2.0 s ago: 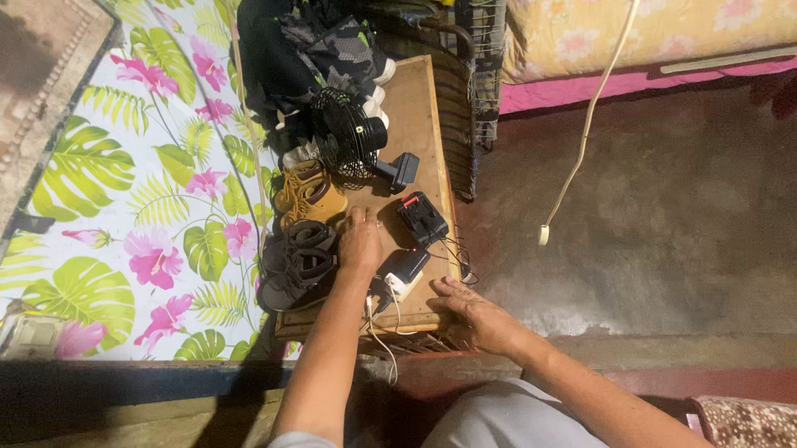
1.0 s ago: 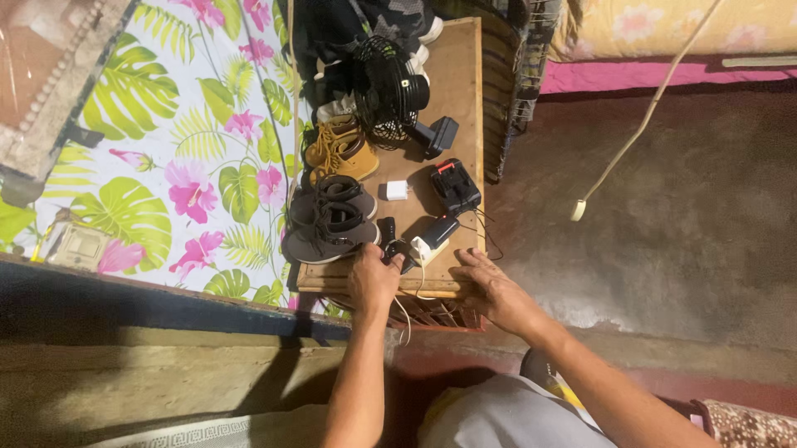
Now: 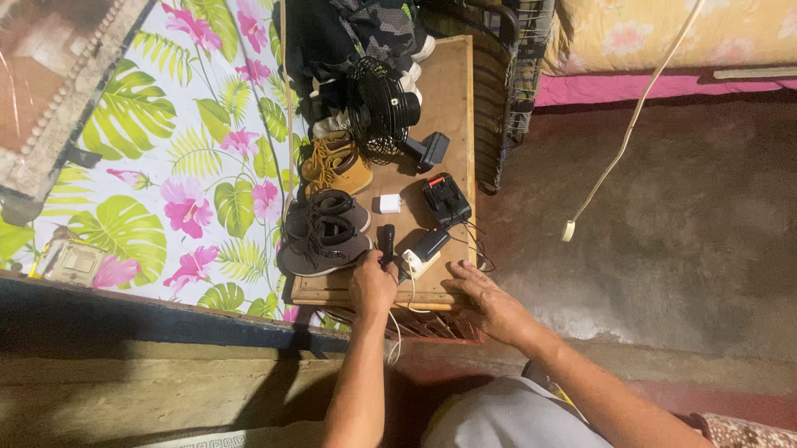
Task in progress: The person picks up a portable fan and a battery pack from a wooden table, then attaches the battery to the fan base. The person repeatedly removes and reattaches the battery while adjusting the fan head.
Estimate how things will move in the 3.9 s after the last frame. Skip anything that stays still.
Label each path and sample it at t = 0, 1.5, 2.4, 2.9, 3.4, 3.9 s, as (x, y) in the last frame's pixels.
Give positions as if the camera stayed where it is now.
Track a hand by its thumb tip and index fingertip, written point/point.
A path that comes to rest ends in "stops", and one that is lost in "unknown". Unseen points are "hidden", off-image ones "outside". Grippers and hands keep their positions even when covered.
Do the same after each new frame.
left hand: (393, 266)/(380, 257) (384, 279)/(378, 278) (366, 281)/(364, 273) (404, 338)/(406, 333) (423, 347)/(424, 340) (469, 350)/(471, 345)
right hand: (457, 314)/(445, 284) (446, 309)/(439, 280) (447, 309)/(442, 280) (446, 313)/(442, 283) (453, 323)/(445, 297) (508, 365)/(501, 342)

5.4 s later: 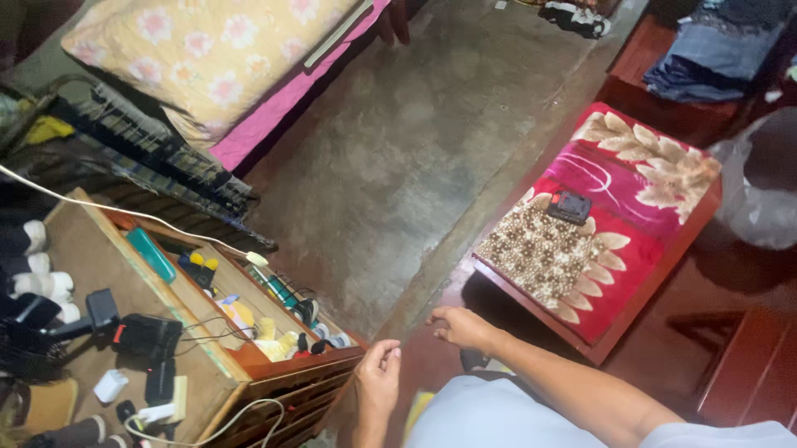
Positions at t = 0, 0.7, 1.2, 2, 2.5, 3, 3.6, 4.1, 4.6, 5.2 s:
black battery pack with red latch: (569, 207) (569, 207) (569, 207) (569, 207) (569, 207) (569, 207) (610, 138) (623, 135) (648, 158) (626, 369)
left hand: (396, 353)/(395, 344) (414, 356)/(416, 352) (463, 300)/(465, 296) (482, 281)/(483, 281) (551, 283)/(548, 283) (599, 290)/(600, 289) (587, 282)/(586, 276) (604, 278)/(606, 275) (600, 296)/(594, 286) (556, 339)/(518, 327)
right hand: (437, 336)/(431, 323) (466, 350)/(463, 338) (532, 312)/(530, 304) (545, 286)/(555, 259) (605, 274)/(599, 250) (632, 247)/(617, 223) (592, 232)/(588, 193) (584, 226)/(584, 184) (595, 239)/(588, 211) (568, 365)/(551, 313)

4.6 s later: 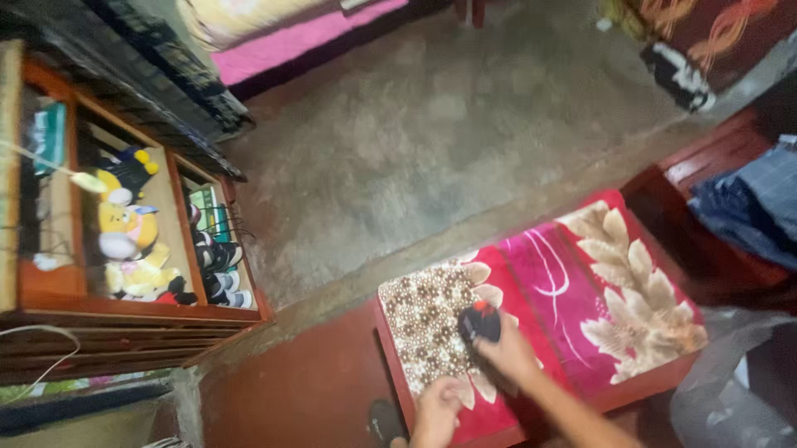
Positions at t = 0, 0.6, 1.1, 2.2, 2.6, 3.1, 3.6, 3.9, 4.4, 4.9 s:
black battery pack with red latch: (481, 325) (348, 445) outside (122, 434) (80, 362) (4, 339) outside outside outside outside
left hand: (457, 397)/(460, 383) (365, 425)/(348, 392) outside/(235, 443) (125, 423)/(133, 396) (115, 380)/(94, 357) (65, 358)/outside outside outside outside outside
right hand: (478, 343)/(493, 311) outside/(381, 397) outside/(276, 444) (147, 413)/(179, 372) (106, 355)/(141, 311) (38, 329)/(74, 293) outside outside outside/(6, 273) (28, 277)/(36, 272)

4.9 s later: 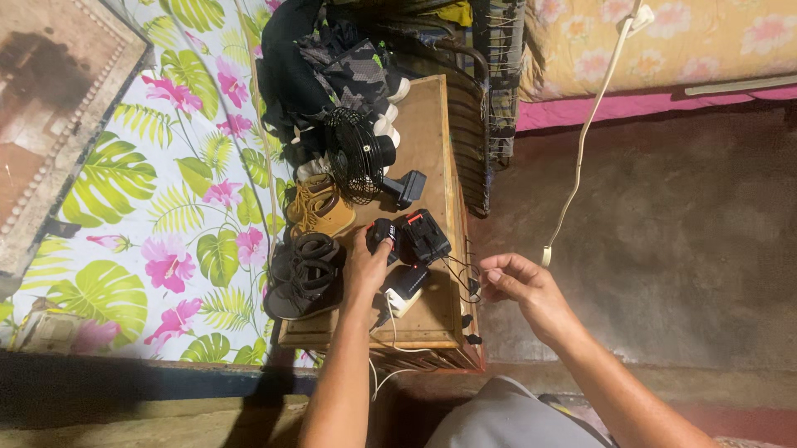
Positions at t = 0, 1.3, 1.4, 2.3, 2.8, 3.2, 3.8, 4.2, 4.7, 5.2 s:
left hand: (388, 239)/(365, 226) (385, 254)/(359, 235) (364, 263)/(355, 255) (364, 307)/(352, 306) (367, 309)/(355, 309) (380, 282)/(371, 260) (389, 259)/(375, 236) (365, 279)/(363, 279) (370, 305)/(358, 297) (372, 296)/(361, 286)
right hand: (492, 274)/(484, 268) (460, 320)/(452, 311) (456, 324)/(449, 315) (436, 346)/(422, 327) (442, 345)/(427, 327) (443, 346)/(428, 326) (448, 345)/(430, 328) stops

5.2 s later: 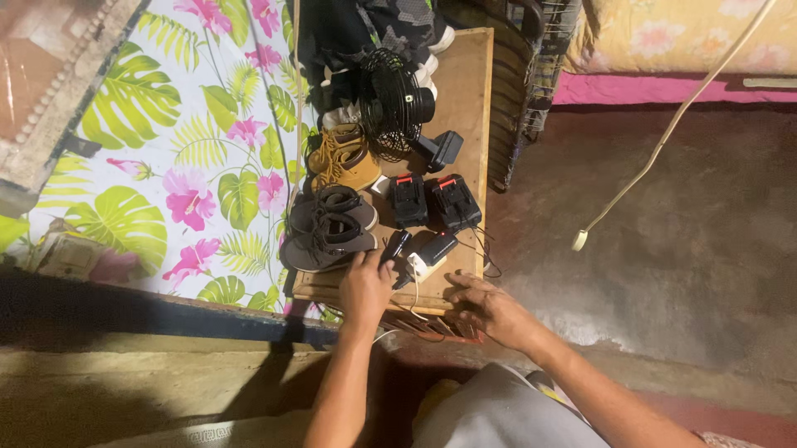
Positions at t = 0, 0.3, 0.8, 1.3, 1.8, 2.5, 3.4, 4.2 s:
left hand: (390, 258)/(380, 247) (370, 278)/(368, 270) (392, 314)/(391, 305) (420, 346)/(421, 341) (429, 358)/(431, 354) (467, 372)/(469, 366) (462, 380)/(461, 365) (468, 345)/(459, 303)
right hand: (461, 317)/(448, 301) (459, 319)/(446, 302) (451, 315)/(440, 296) (446, 314)/(436, 294) (447, 313)/(437, 291) (464, 327)/(441, 294) (470, 330)/(450, 283) (470, 339)/(466, 286)

